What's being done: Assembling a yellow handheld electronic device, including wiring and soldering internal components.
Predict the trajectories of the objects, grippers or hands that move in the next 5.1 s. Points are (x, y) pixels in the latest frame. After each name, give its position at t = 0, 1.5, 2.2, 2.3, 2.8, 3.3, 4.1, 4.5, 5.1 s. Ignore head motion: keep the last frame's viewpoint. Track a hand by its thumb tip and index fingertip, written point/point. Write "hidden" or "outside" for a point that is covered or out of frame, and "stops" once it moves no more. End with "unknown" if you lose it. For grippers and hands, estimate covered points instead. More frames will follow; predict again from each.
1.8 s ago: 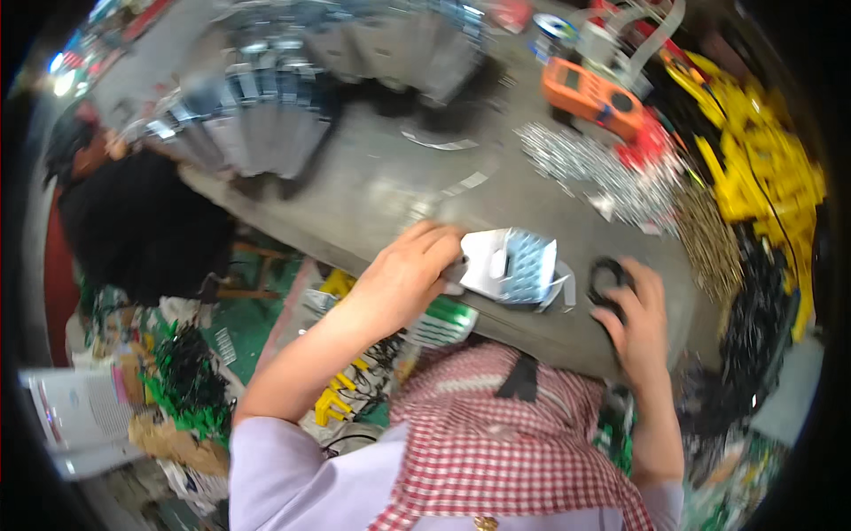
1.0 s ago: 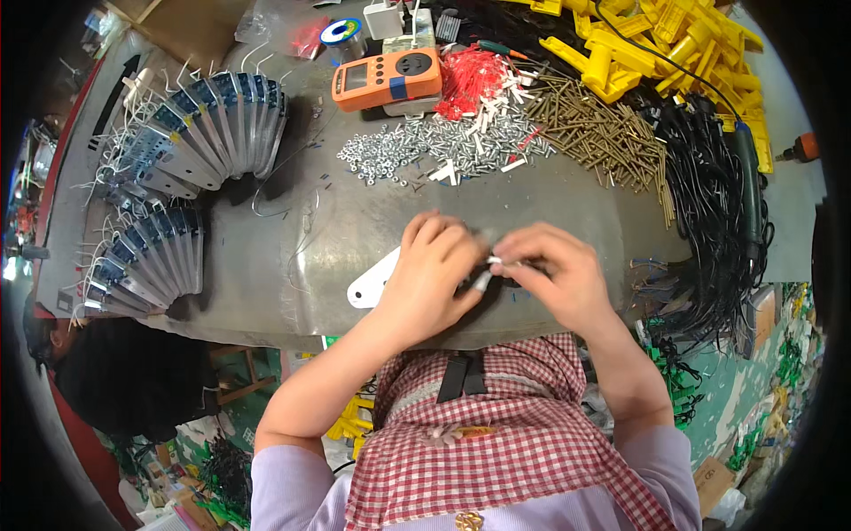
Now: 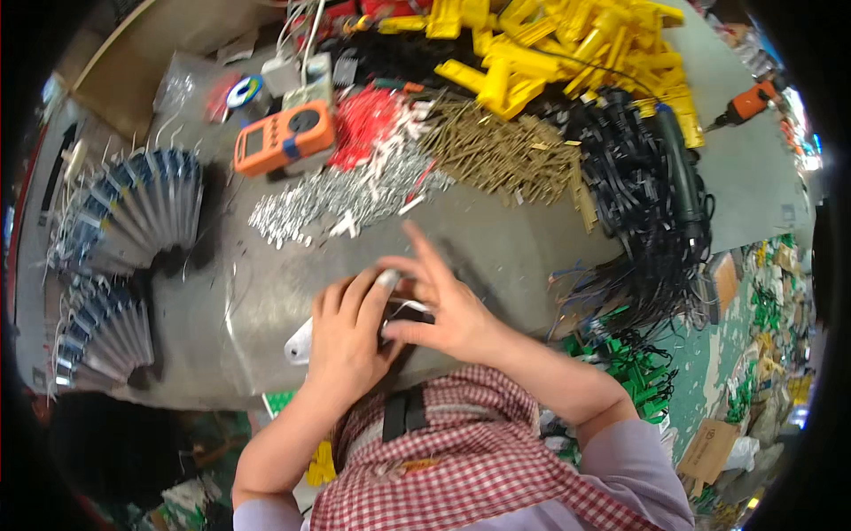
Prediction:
perforated metal heating plate: (306, 340) (370, 336) (370, 336) (370, 336) (370, 336) (370, 336) (370, 336) (370, 336) (310, 343)
yellow plastic housing half: hidden (300, 256) (359, 286) (343, 259) (349, 254) (340, 271) (382, 292) (354, 250) (423, 294)
long brass screw: hidden hidden hidden (400, 268) (406, 249) (375, 258) hidden hidden hidden
long brass screw: hidden hidden hidden (482, 282) (477, 253) (459, 220) (404, 250) (393, 218) hidden
left hand: (401, 335)/(392, 284) (277, 292)/(279, 252) (385, 318)/(348, 278) (361, 301)/(319, 262) (370, 294)/(348, 255) (363, 303)/(337, 270) (388, 289)/(370, 261) (379, 275)/(364, 246) (412, 338)/(393, 285)
right hand: (401, 320)/(424, 221) (493, 171)/(494, 160) (432, 228)/(422, 228) (430, 263)/(428, 257) (426, 228)/(416, 221) (430, 226)/(428, 178) (425, 228)/(439, 210) (424, 245)/(419, 214) (470, 323)/(440, 292)

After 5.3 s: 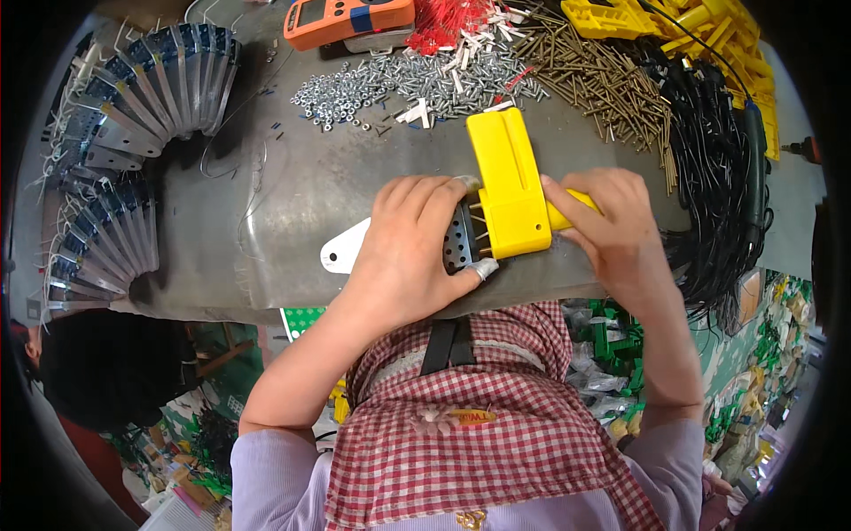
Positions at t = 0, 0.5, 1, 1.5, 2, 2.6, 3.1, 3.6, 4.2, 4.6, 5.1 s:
perforated metal heating plate: (351, 248) (348, 252) (344, 250) (351, 249) (350, 249) (345, 252) (352, 250) (355, 250) (354, 249) (351, 249) (434, 256)
yellow plastic housing half: (516, 206) (495, 210) (498, 227) (503, 231) (503, 230) (496, 230) (526, 238) (528, 236) (521, 230) (520, 220) (508, 225)
dark green electric screwdriver: (755, 166) (755, 166) (782, 171) (675, 213) (657, 218) (663, 214) (657, 215) (653, 206) (677, 203) (654, 204) (650, 206)
left hand: (471, 264)/(465, 189) (464, 261)/(448, 192) (456, 282)/(453, 209) (466, 281)/(461, 206) (456, 289)/(462, 214) (461, 280)/(453, 212) (483, 285)/(471, 208) (483, 289)/(476, 210) (479, 280)/(474, 206) (479, 267)/(458, 191) (416, 222)/(412, 209)
right hand: (576, 233)/(555, 185) (661, 153)/(676, 113) (762, 178)/(764, 171) (724, 203)/(707, 172) (707, 204)/(683, 166) (717, 209)/(698, 176) (712, 197)/(689, 171) (701, 185)/(678, 157) (736, 179)/(710, 147) (706, 184)/(685, 159) (703, 192)/(679, 163)

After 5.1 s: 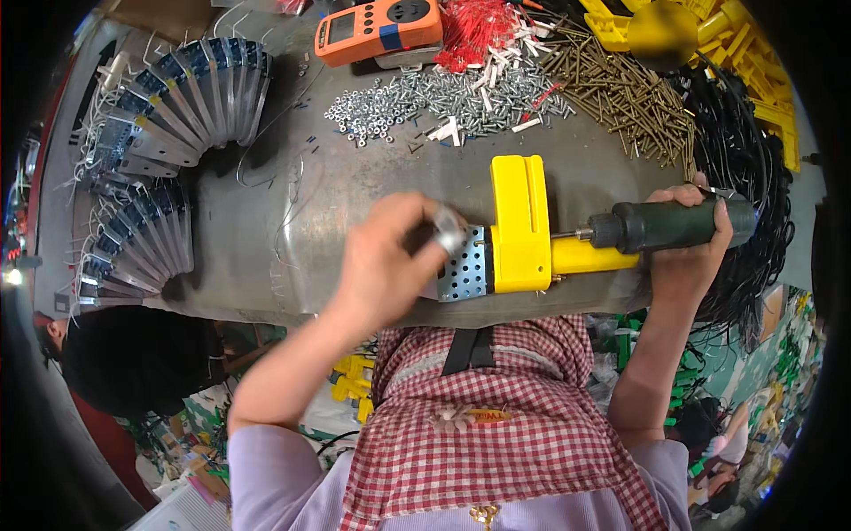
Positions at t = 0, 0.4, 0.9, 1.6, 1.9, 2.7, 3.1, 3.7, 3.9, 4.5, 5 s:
perforated metal heating plate: (459, 271) (457, 278) (460, 277) (371, 269) (454, 248) (417, 258) (423, 243) (387, 241) (393, 234) (419, 248) (416, 270)
black plastic spacer ring: (489, 260) (482, 265) (482, 266) (486, 268) (487, 254) (482, 251) (477, 253) hidden hidden hidden (433, 254)
yellow plastic housing half: (529, 242) (524, 243) (523, 243) (527, 241) (529, 233) (523, 230) (520, 230) (465, 226) (470, 221) (487, 225) (495, 258)
dark green electric screwdriver: (668, 223) (661, 235) (667, 235) (672, 230) (694, 247) (669, 265) (670, 264) (676, 258) (681, 264) (797, 195) (776, 182)
left hand: (441, 238)/(437, 226) (451, 254)/(444, 248) (451, 254)/(449, 245) (454, 261)/(470, 239) (472, 254)/(461, 211) (376, 169)/(386, 151) (454, 287)/(448, 283) (395, 279)/(395, 256) (398, 277)/(406, 249) (429, 275)/(418, 236) (386, 222)/(383, 197)
right hand: (720, 207)/(697, 177) (718, 222)/(697, 193) (726, 224)/(705, 189) (731, 222)/(713, 184) (747, 231)/(729, 194) (729, 258)/(714, 213) (728, 255)/(711, 217) (696, 238)/(678, 215) (698, 249)/(681, 220) (802, 163)/(788, 162) (747, 179)/(755, 189)

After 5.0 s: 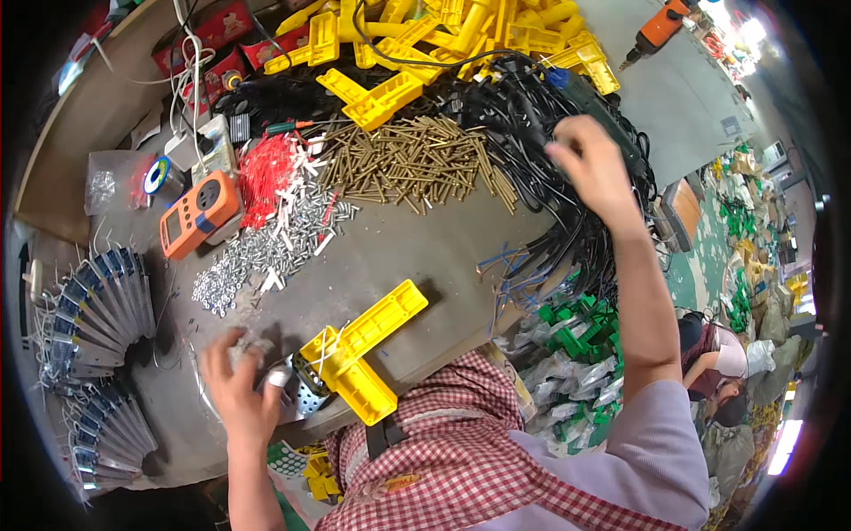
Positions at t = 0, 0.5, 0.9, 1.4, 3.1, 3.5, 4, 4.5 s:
perforated metal heating plate: (300, 390) (250, 412) stops
black power cord: (565, 143) (577, 183) (464, 209) (451, 225) (401, 248) (412, 245) (406, 250) (402, 246)
left hand: (260, 365)/(249, 349) (527, 318)/(494, 226) (359, 264)/(352, 242) (309, 263)/(300, 246) (330, 339)/(320, 328) (332, 342)/(324, 320) (332, 341)/(319, 325) (330, 342)/(321, 334)
right hand: (553, 143)/(568, 144) (620, 68)/(596, 51) (390, 257)/(375, 237) (374, 295)/(370, 283) (358, 320)/(358, 309) (359, 307)/(364, 304) (353, 318)/(359, 315) (354, 321)/(337, 296)

